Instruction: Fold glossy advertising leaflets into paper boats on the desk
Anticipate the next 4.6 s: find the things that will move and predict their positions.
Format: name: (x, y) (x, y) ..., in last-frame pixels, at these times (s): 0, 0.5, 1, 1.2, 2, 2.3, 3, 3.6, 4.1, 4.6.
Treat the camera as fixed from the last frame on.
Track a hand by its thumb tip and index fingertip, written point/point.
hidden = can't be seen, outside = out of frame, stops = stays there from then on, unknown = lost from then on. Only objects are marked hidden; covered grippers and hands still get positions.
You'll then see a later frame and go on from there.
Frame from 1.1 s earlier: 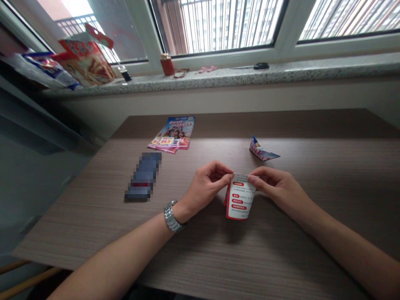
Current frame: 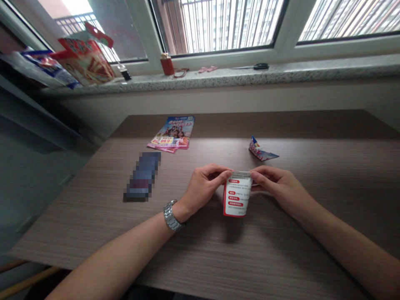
red and white folded leaflet: (237, 194) (238, 194) (236, 196) (238, 196) (236, 196) (238, 195) (239, 192) (242, 197) stops
left hand: (233, 173)/(234, 174) (233, 173)/(234, 175) (232, 176)/(234, 176) (233, 176)/(234, 177) (232, 175)/(233, 176) (232, 176)/(234, 175) (225, 171)/(227, 170) (230, 178)/(232, 174) (231, 178)/(232, 175) (232, 181)/(237, 178)

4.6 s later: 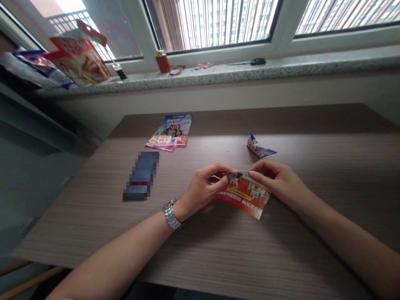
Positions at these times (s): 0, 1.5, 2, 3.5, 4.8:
red and white folded leaflet: (244, 193) (239, 198) (233, 194) (234, 192) (235, 192)
right hand: (247, 173)/(250, 177) (253, 184)/(246, 182) (248, 183)/(248, 181) (246, 174)/(245, 178) (247, 171)/(243, 177)

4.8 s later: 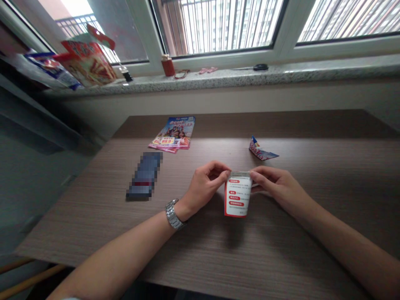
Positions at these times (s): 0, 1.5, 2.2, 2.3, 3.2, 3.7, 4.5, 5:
red and white folded leaflet: (238, 194) (238, 194) (240, 195) (239, 196) (239, 194) (246, 201) (248, 190) (245, 204)
left hand: (231, 174)/(230, 174) (230, 174)/(230, 174) (232, 175)/(232, 175) (232, 176)/(232, 175) (233, 173)/(231, 173) (238, 179)/(237, 182) (236, 176)/(233, 179) (241, 183)/(238, 186)
right hand: (250, 174)/(245, 180) (250, 174)/(250, 177) (252, 176)/(256, 180) (251, 176)/(254, 181) (249, 175)/(248, 180) (248, 176)/(251, 183) (246, 182)/(244, 184) (241, 194)/(242, 198)

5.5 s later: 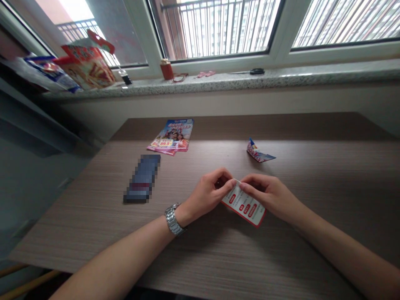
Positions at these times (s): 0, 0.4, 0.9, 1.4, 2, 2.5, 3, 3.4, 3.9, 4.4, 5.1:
red and white folded leaflet: (244, 203) (243, 204) (244, 204) (240, 199) (236, 192) (235, 190) (236, 200) (236, 196) (237, 196) (236, 191) (237, 190)
left hand: (238, 182)/(233, 188) (240, 185)/(236, 189) (239, 184)/(236, 188) (233, 179)/(231, 183) (230, 173)/(226, 178) (227, 173)/(224, 178) (231, 186)/(231, 190) (236, 186)/(232, 189) (237, 186)/(235, 189) (231, 180)/(227, 186) (226, 173)/(225, 181)
right hand: (238, 186)/(237, 192) (238, 188)/(238, 195) (240, 187)/(239, 195) (243, 185)/(243, 195) (247, 182)/(247, 191) (247, 181)/(245, 190) (244, 190)/(245, 198) (240, 188)/(239, 192) (240, 186)/(240, 191) (245, 181)/(242, 187) (248, 179)/(245, 185)

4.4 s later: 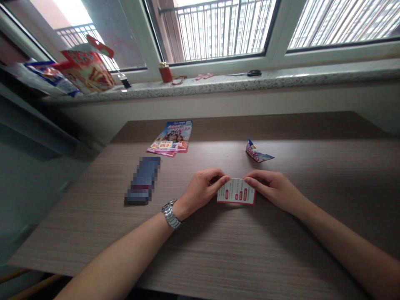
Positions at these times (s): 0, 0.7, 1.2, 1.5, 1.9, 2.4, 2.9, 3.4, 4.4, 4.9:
red and white folded leaflet: (236, 191) (237, 189) (235, 185) (234, 180) stops
left hand: (231, 179)/(227, 186) (225, 173)/(225, 181) (226, 177)/(229, 162) (235, 197)/(241, 182) (230, 196)/(239, 185) stops
right hand: (245, 181)/(242, 187) (248, 179)/(245, 185) (246, 181)/(240, 177) (246, 181)/(241, 180) (246, 179)/(243, 180) (243, 179)/(243, 180) (242, 172)/(242, 174) (240, 165)/(241, 168) stops

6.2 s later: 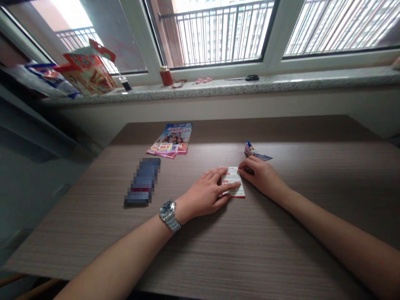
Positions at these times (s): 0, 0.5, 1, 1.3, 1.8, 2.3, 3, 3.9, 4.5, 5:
left hand: (229, 197)/(240, 185) (229, 197)/(241, 184) (229, 198)/(239, 186) (229, 198)/(240, 185) (230, 197)/(239, 185) (231, 198)/(239, 185) (230, 198)/(239, 186) (236, 200)/(235, 178) (223, 192)/(236, 177) (227, 192)/(238, 184)
right hand: (240, 171)/(240, 172) (243, 183)/(246, 185) (245, 191)/(246, 193) (241, 183)/(244, 186) (241, 196)/(245, 197) (243, 182)/(244, 185) (239, 167)/(240, 169) (243, 180)/(236, 180) (246, 180)/(239, 181) (243, 183)/(237, 177)

